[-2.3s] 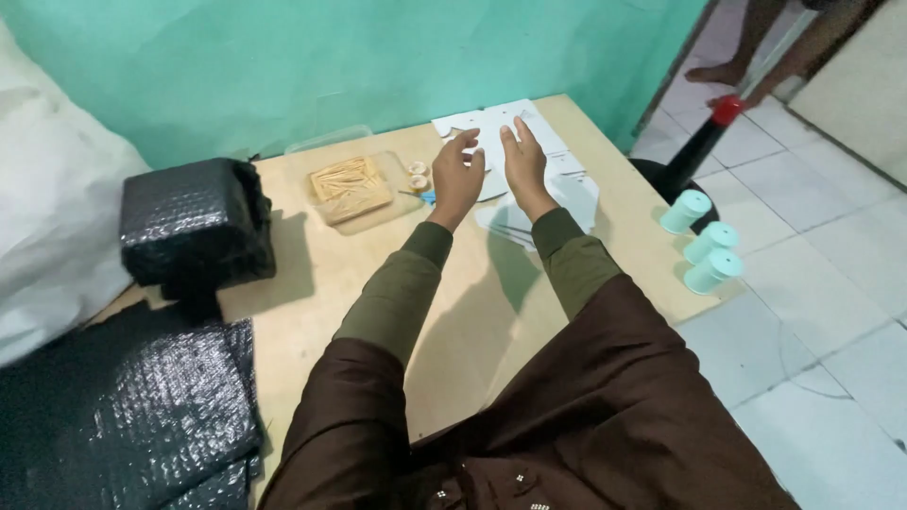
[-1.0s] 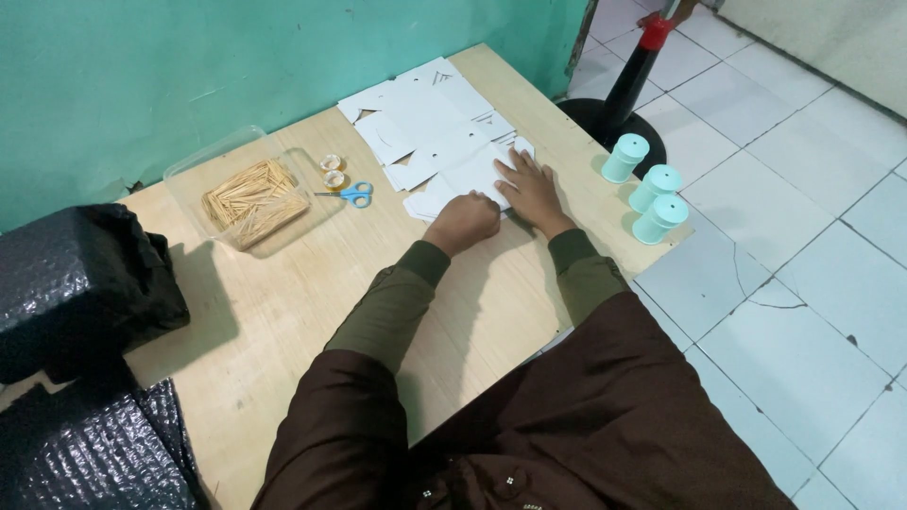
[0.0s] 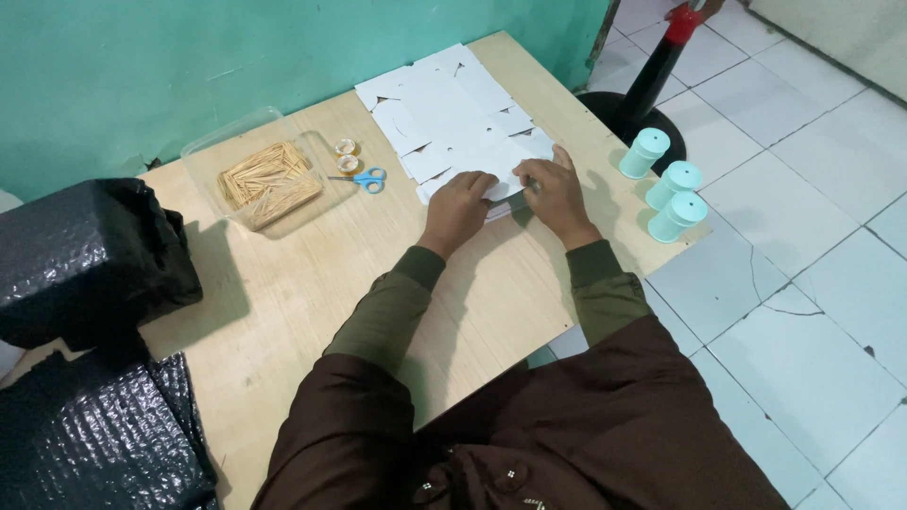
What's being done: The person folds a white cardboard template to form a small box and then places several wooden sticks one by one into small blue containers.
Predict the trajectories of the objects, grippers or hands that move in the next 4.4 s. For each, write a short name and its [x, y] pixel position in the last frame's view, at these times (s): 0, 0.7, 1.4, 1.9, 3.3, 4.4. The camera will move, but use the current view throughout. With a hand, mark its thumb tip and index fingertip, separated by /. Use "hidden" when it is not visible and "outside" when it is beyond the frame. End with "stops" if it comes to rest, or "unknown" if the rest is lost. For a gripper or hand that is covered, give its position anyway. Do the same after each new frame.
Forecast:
white cardboard box template: [452, 125] [440, 113] [450, 131] [349, 147] [312, 293] [308, 274]
left hand: [484, 201]/[492, 181] [490, 211]/[483, 206] [433, 161]/[336, 162] [250, 246]/[258, 248] [239, 442]/[260, 403] [269, 331]/[264, 326]
right hand: [526, 185]/[516, 176] [534, 126]/[528, 130] [597, 108]/[580, 127] [541, 85]/[573, 84] [350, 365]/[325, 354] [299, 295]/[303, 303]

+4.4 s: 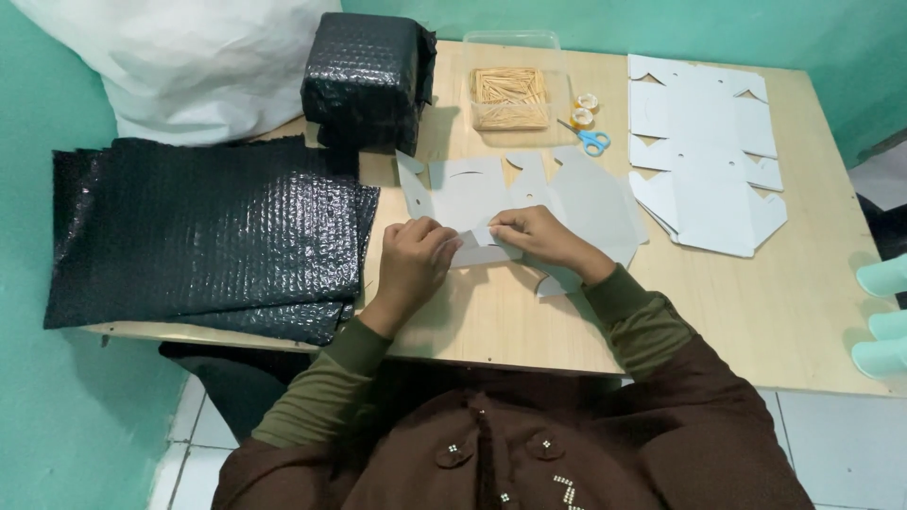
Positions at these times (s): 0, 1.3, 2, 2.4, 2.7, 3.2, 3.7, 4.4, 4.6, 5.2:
white cardboard box template: [513, 213] [518, 215] [503, 237] [518, 235] [512, 234] [515, 213] [513, 224] [499, 229] stops
left hand: [453, 240]/[453, 234] [475, 313]/[496, 237] [522, 364]/[522, 346] [486, 338]/[505, 303] [508, 323]/[503, 297] [511, 281]/[508, 270] [533, 269]/[530, 265] [546, 274]/[546, 272] [503, 311]/[524, 270] [482, 287]/[484, 284]
right hand: [491, 225]/[486, 234] [486, 280]/[492, 276] [587, 233]/[571, 242] [567, 338]/[562, 326] [579, 309]/[576, 310] [592, 290]/[589, 286] [590, 288]/[587, 281] [564, 290]/[552, 271] [570, 289]/[553, 281] [559, 275]/[553, 270]

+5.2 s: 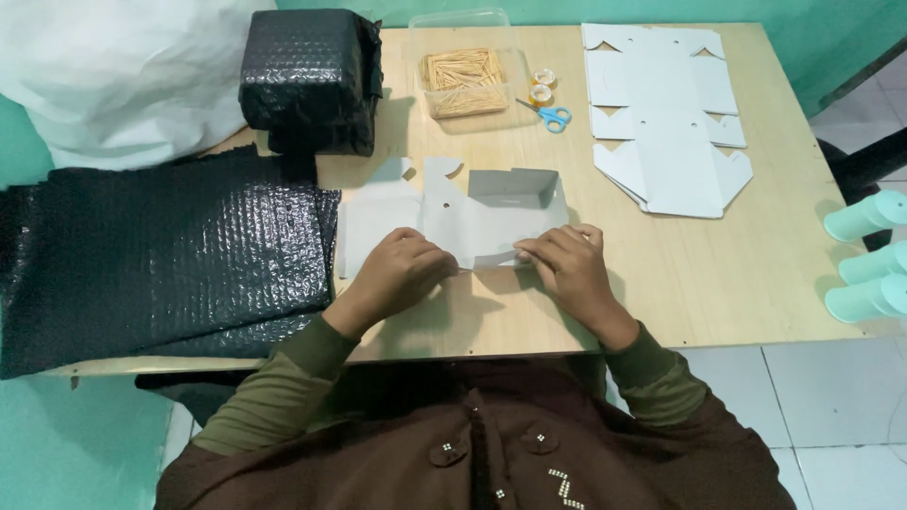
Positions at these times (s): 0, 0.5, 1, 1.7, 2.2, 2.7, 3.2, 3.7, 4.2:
white cardboard box template: [456, 215] [469, 220] [469, 217] [464, 230] [505, 241] [499, 230] stops
left hand: [452, 272]/[454, 269] [486, 261]/[483, 260] [507, 267]/[514, 246] [497, 298]/[509, 291] [421, 234]/[454, 236] [485, 299]/[486, 291] [480, 290]/[477, 288] [483, 295]/[480, 291] [464, 247]/[460, 221]
right hand: [527, 251]/[520, 246] [516, 260]/[512, 253] [526, 264]/[516, 239] [562, 254]/[540, 224] [595, 246]/[549, 245] [542, 269]/[545, 273] [520, 268]/[525, 272] [508, 279]/[514, 286] [503, 280]/[498, 284]

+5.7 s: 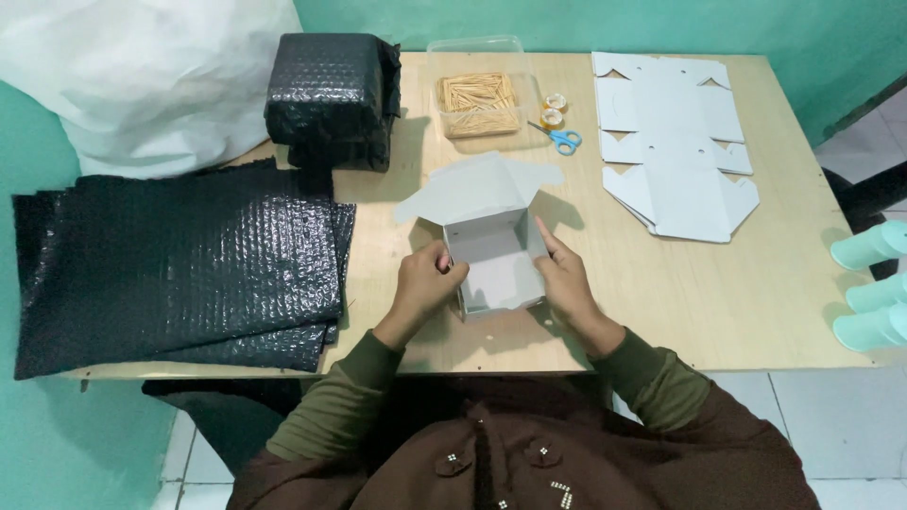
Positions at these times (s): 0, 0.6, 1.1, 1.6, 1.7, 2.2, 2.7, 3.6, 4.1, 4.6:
white cardboard box template: [492, 244] [488, 199] [366, 4] outside outside outside outside outside stops
left hand: [459, 269]/[441, 272] [443, 210]/[431, 221] outside/[287, 14] outside outside outside outside outside [791, 69]/[793, 67] outside
right hand: [535, 268]/[531, 218] [524, 229]/[533, 172] [412, 24]/outside outside outside outside outside outside [855, 57]/[866, 50] outside

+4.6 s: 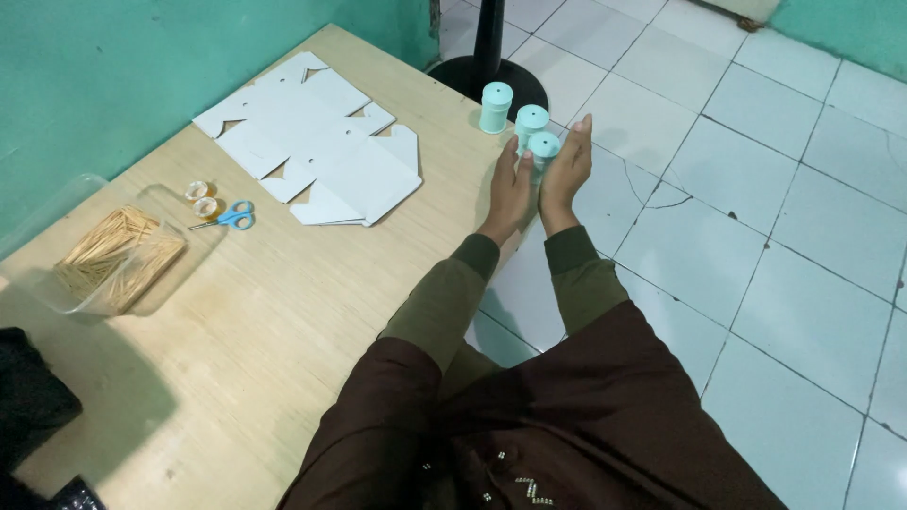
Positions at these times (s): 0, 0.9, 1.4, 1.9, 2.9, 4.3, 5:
small blue container: [540, 160] [578, 191] [343, 153] [136, 246] [138, 317] [43, 374] [43, 374]
round blue container lid: [544, 143] [584, 177] [337, 140] [112, 234] [105, 308] [137, 313] outside
clear plastic tub of wooden sticks: [113, 255] [113, 255] [113, 255] [113, 255] [113, 255] [113, 255] [82, 218]
left hand: [528, 148]/[516, 135] [579, 180]/[570, 171] [344, 153]/[336, 141] [162, 247]/[126, 226] [184, 287]/[165, 278] [209, 336]/[179, 279] [99, 257]/[55, 248]
right hand: [583, 123]/[592, 115] [604, 178]/[609, 174] [354, 138]/[372, 122] [160, 220]/[171, 195] [139, 306]/[169, 251] [255, 276]/[268, 228] [149, 184]/[163, 150]

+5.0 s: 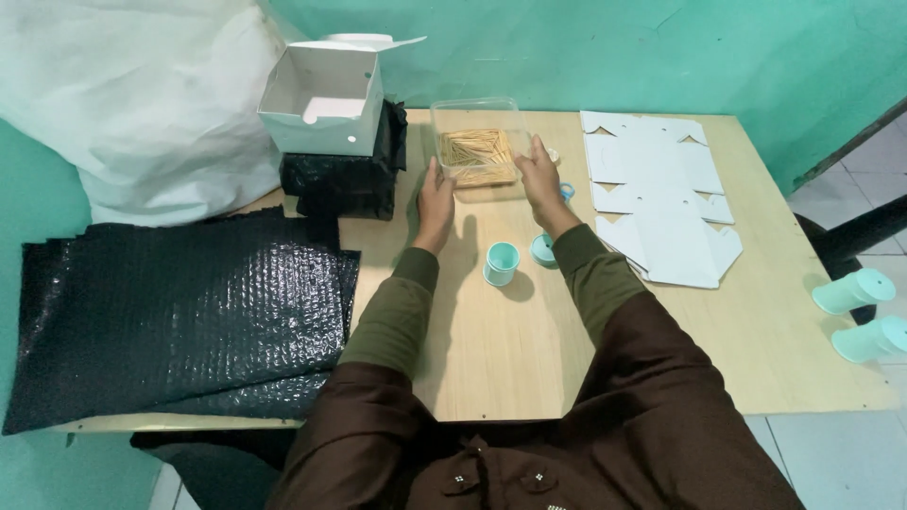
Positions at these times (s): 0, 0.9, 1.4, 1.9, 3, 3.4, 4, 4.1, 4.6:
clear plastic tub of wooden sticks: [479, 153] [478, 207] [504, 220] stops
small bunch of wooden sticks: hidden hidden hidden hidden [503, 214] [503, 211] [505, 206] [504, 204] [504, 194]
left hand: [454, 180]/[431, 155] [430, 216]/[430, 215] [475, 208]/[484, 201] [484, 224]/[484, 224] [494, 227]/[498, 221] [498, 220]/[499, 213] [500, 213]/[501, 206] [501, 213]/[501, 205] [497, 200]/[498, 194]
right hand: [516, 153]/[536, 135] [533, 207]/[535, 191] [500, 205]/[495, 201] [503, 230]/[504, 223] [513, 212]/[505, 195] [508, 208]/[501, 198] [511, 205]/[503, 182] [511, 203]/[503, 179] [514, 190]/[509, 166]

